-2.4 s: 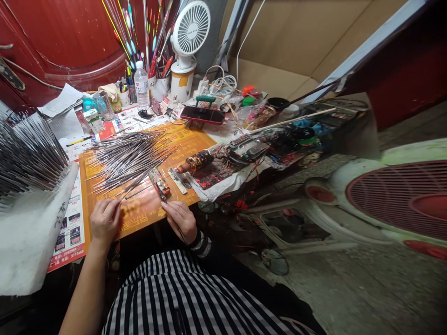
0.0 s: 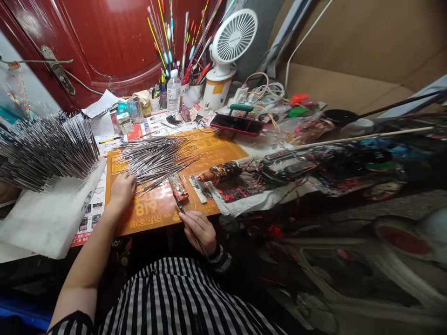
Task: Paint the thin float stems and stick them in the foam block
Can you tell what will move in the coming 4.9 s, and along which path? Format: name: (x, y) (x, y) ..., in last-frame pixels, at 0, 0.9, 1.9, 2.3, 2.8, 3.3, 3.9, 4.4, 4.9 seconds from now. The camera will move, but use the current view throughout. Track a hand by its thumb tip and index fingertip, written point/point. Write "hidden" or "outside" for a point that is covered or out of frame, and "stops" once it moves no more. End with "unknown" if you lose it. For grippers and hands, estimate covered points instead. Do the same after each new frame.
thin dark paintbrush: (186, 218) (195, 185) (196, 181) (196, 181) (161, 216) (155, 216) stops
left hand: (135, 183)/(137, 184) (137, 198)/(140, 195) (137, 197)/(140, 195) (138, 198)/(141, 195) (140, 199)/(143, 198) stops
right hand: (187, 224)/(182, 214) (196, 201)/(193, 187) (192, 195)/(192, 178) (192, 195)/(191, 178) (167, 229)/(159, 219) (161, 229)/(152, 218) stops

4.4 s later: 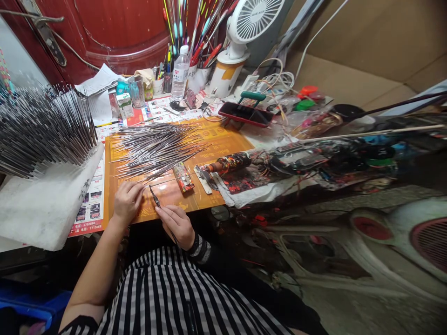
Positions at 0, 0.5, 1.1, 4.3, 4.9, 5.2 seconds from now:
thin dark paintbrush: (159, 206) (159, 205) (159, 205) (424, 181) (216, 201) (190, 196)
right hand: (164, 219)/(157, 207) (163, 218)/(157, 207) (164, 219)/(157, 208) (435, 163)/(413, 164) (220, 214)/(214, 204) (190, 208)/(188, 196)

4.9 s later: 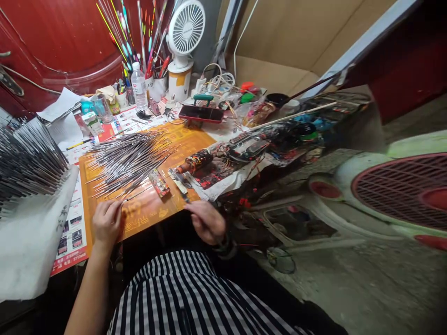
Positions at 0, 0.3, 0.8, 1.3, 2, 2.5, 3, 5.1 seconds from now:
thin dark paintbrush: (190, 205) (166, 205) (165, 204) (167, 203) (166, 206) (159, 200) (167, 206) (155, 191)
right hand: (196, 216)/(188, 208) (170, 215)/(163, 206) (169, 214)/(164, 204) (169, 213)/(163, 202) (169, 216)/(162, 205) (159, 207)/(153, 202) (167, 214)/(160, 207) (159, 208)/(160, 212)

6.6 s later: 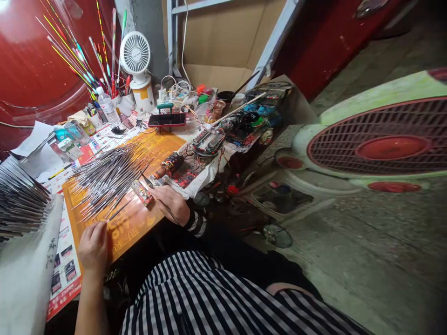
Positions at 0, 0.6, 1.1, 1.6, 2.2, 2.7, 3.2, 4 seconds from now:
thin dark paintbrush: (153, 189) (153, 188) (156, 215) (152, 215) (152, 214) (137, 234) (130, 240) (134, 245)
left hand: (106, 227)/(106, 222) (106, 227)/(108, 221) (108, 228)/(109, 223) (108, 228)/(110, 223) (109, 228)/(110, 224) (110, 229)/(112, 226) (110, 230)/(113, 227) (109, 233)/(112, 230)
right hand: (158, 201)/(148, 190) (155, 199)/(146, 187) (160, 222)/(151, 214) (158, 225)/(148, 216) (158, 222)/(148, 214) (147, 244)/(134, 239) (140, 249)/(127, 245) (143, 253)/(130, 251)

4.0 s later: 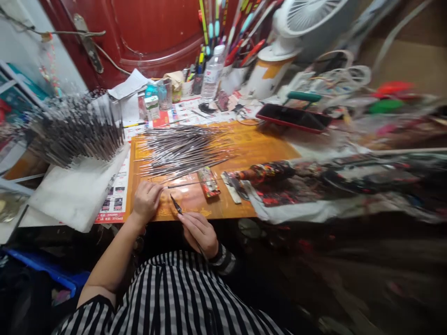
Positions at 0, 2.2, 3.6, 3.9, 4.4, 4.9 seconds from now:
thin dark paintbrush: (182, 214) (189, 215) (249, 198) (245, 193) (238, 175) (234, 172)
right hand: (185, 225)/(180, 216) (193, 224)/(187, 215) (242, 209)/(244, 199) (241, 204)/(240, 191) (231, 191)/(233, 174) (226, 188)/(228, 170)

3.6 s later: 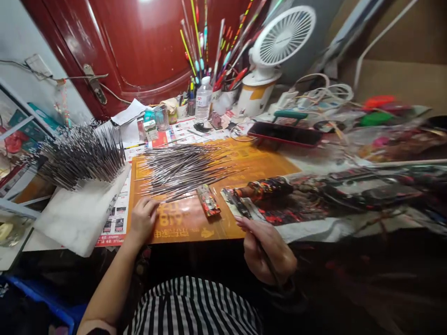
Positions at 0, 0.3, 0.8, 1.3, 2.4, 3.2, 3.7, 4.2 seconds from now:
thin dark paintbrush: (249, 220) (244, 214) (235, 196) (232, 193) (215, 222) (217, 225) (181, 229) (181, 229)
thin dark float stem: (175, 196) (178, 198) (177, 198) (178, 199) (180, 201) stops
right hand: (244, 231)/(243, 221) (243, 226)/(239, 213) (232, 212)/(230, 195) (227, 208)/(225, 190) (217, 236)/(211, 222) (216, 236)/(213, 225) (186, 245)/(179, 234) (185, 244)/(178, 230)

